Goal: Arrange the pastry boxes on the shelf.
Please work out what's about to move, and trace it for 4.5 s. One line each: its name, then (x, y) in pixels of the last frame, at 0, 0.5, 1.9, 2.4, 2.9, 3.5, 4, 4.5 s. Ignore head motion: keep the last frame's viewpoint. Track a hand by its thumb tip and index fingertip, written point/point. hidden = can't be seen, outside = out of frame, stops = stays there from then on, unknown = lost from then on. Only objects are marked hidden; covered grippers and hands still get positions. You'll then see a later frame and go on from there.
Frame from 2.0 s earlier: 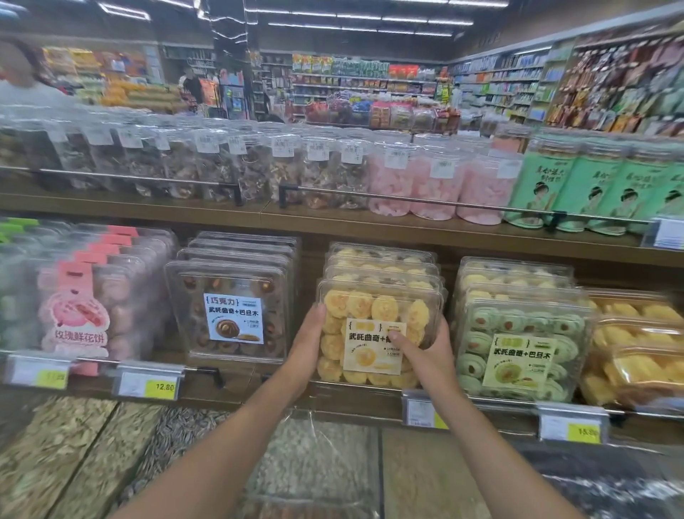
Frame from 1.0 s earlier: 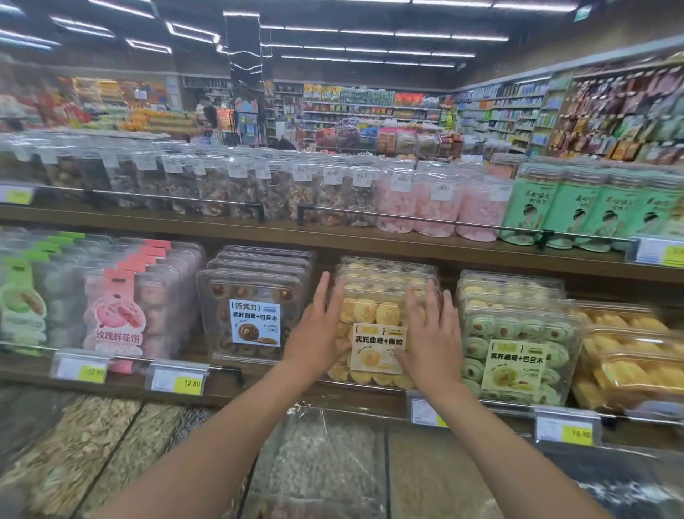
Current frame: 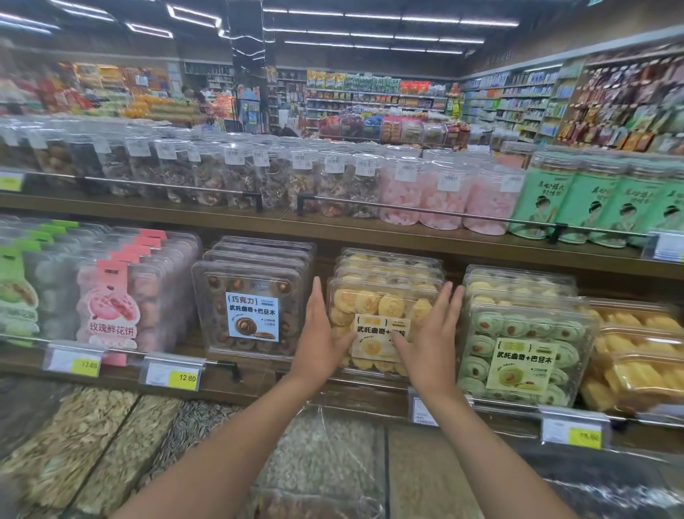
left hand: (357, 334)/(319, 277) (324, 292)/(355, 298) (314, 286)/(340, 305) (316, 308)/(324, 313) (334, 364)/(313, 326) (410, 395)/(388, 333) (501, 358)/(450, 329) (475, 320)/(455, 317)
right hand: (391, 332)/(452, 283) (400, 320)/(437, 304) (393, 318)/(428, 309) (394, 328)/(447, 324) (383, 399)/(408, 371) (490, 427)/(543, 372) (578, 396)/(611, 340) (562, 342)/(586, 322)

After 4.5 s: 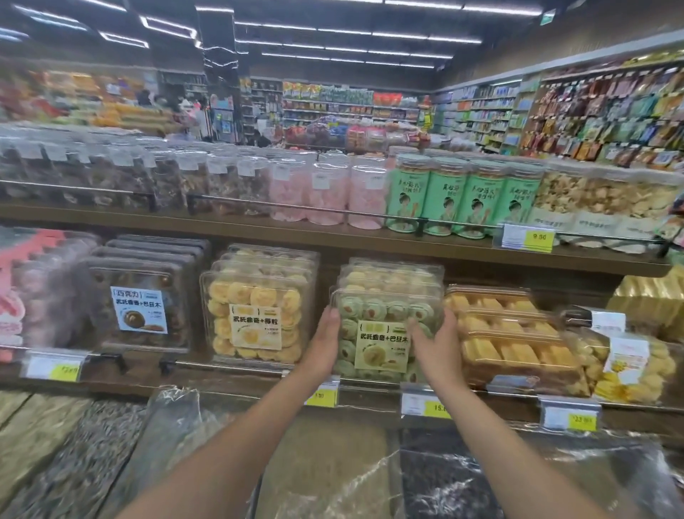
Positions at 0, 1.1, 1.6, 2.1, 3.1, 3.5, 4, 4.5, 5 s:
left hand: (333, 304)/(335, 305) (326, 280)/(352, 296) (321, 283)/(353, 295) (320, 283)/(351, 295) (318, 330)/(322, 328) (288, 335)/(300, 339) (281, 354)/(279, 362) (332, 367)/(331, 369) (353, 366)/(349, 304)
right hand: (410, 322)/(438, 305) (439, 253)/(432, 266) (432, 260)/(418, 269) (434, 269)/(416, 279) (399, 339)/(412, 287) (399, 347)/(408, 290) (401, 359)/(405, 306) (385, 367)/(382, 342) (394, 368)/(397, 345)

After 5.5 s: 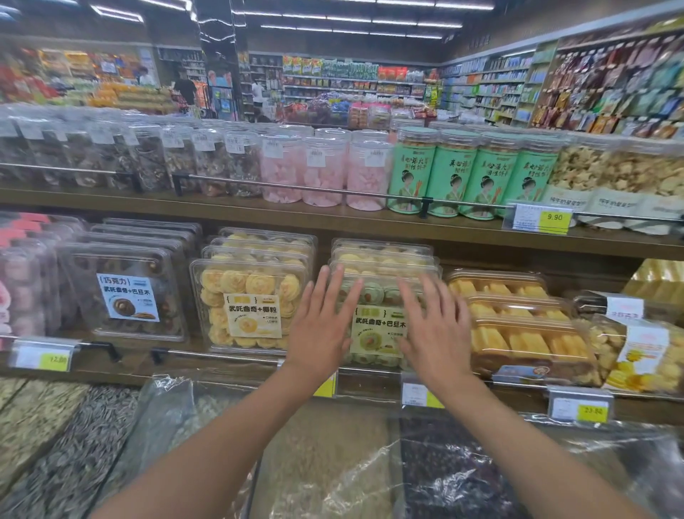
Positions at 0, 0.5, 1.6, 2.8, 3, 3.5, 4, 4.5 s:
clear box of golden cakes: (528, 352) (528, 352) (528, 352) (528, 352) (528, 352) (528, 352) (524, 337) (521, 338)
left hand: (349, 345)/(353, 277) (359, 335)/(364, 261) (366, 319)/(356, 255) (348, 420)/(343, 343) (376, 433)/(376, 356) (481, 406)/(469, 337) (499, 348)/(467, 310) (506, 334)/(444, 301)
right hand: (395, 345)/(406, 281) (392, 347)/(396, 263) (387, 338)/(401, 260) (435, 415)/(458, 345) (474, 424)/(503, 352) (553, 406)/(567, 337) (545, 348)/(554, 308) (535, 348)/(561, 291)

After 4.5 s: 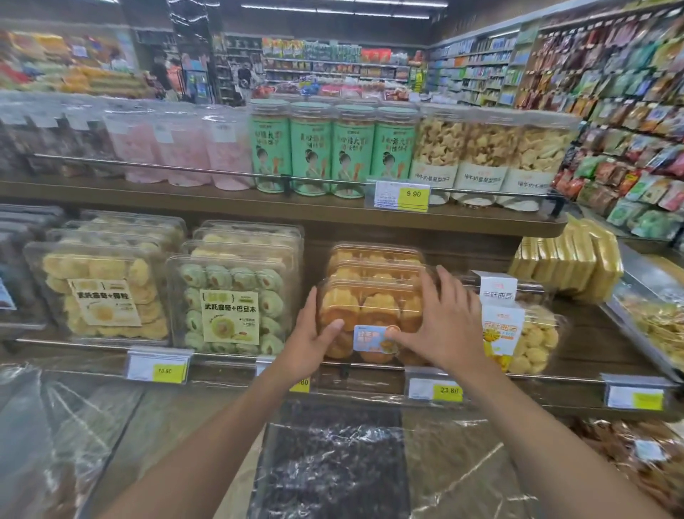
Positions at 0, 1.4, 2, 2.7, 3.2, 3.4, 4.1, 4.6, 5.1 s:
clear box of golden cakes: (372, 319) (371, 331) (370, 335) (381, 334) stops
left hand: (347, 314)/(311, 283) (344, 337)/(311, 295) (331, 358)/(309, 308) (383, 408)/(377, 329) (481, 368)/(469, 303) (485, 364)/(475, 296) (469, 330)/(467, 297) (479, 339)/(457, 268) (471, 341)/(460, 270)
right hand: (384, 329)/(421, 270) (383, 347)/(415, 279) (383, 359)/(425, 281) (467, 425)/(516, 337) (555, 383)/(589, 309) (561, 372)/(583, 302) (528, 349)/(568, 280) (535, 343)/(553, 292) (539, 354)/(549, 301)

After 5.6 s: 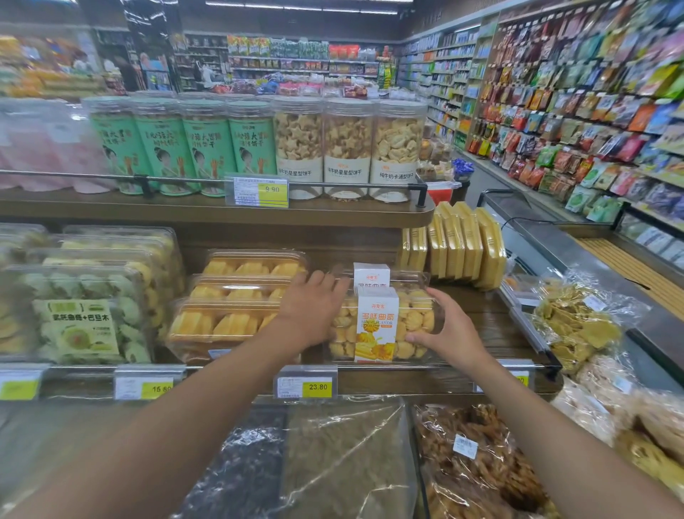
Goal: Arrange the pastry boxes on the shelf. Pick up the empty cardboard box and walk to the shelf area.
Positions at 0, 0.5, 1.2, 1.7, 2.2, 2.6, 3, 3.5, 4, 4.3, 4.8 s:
left hand: (340, 332)/(342, 277) (343, 329)/(331, 288) (337, 334)/(333, 279) (258, 381)/(234, 309) outside unknown
right hand: (408, 343)/(428, 292) (404, 349)/(417, 293) (403, 347)/(425, 281) (323, 372)/(341, 297) outside unknown

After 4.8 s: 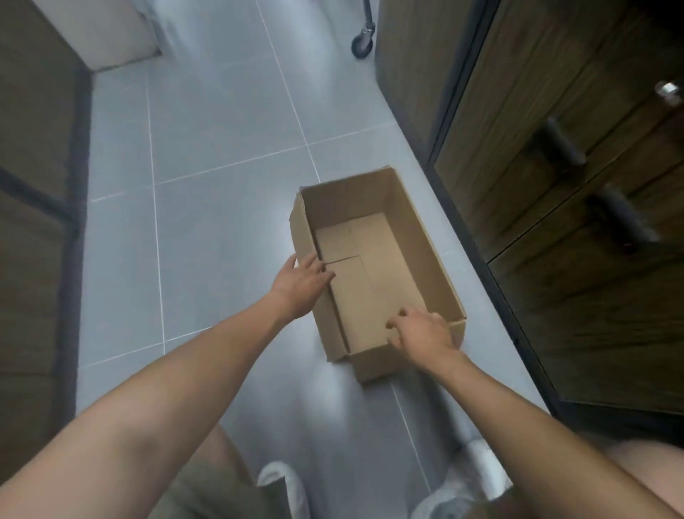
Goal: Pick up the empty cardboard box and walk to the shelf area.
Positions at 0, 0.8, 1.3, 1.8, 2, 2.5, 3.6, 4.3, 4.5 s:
empty brown cardboard box: (374, 273) (352, 290) (353, 294) (351, 294) (350, 292) (340, 273) (652, 163) hidden hidden
left hand: (308, 286)/(328, 270) (382, 334)/(372, 328) (282, 299)/(273, 271) (256, 296)/(254, 261) (252, 304)/(254, 261) (166, 300)/(167, 224) unknown
right hand: (388, 335)/(387, 324) (439, 310)/(448, 294) (431, 317)/(449, 276) (439, 321)/(453, 278) (441, 317)/(453, 274) (491, 282)/(511, 209) unknown

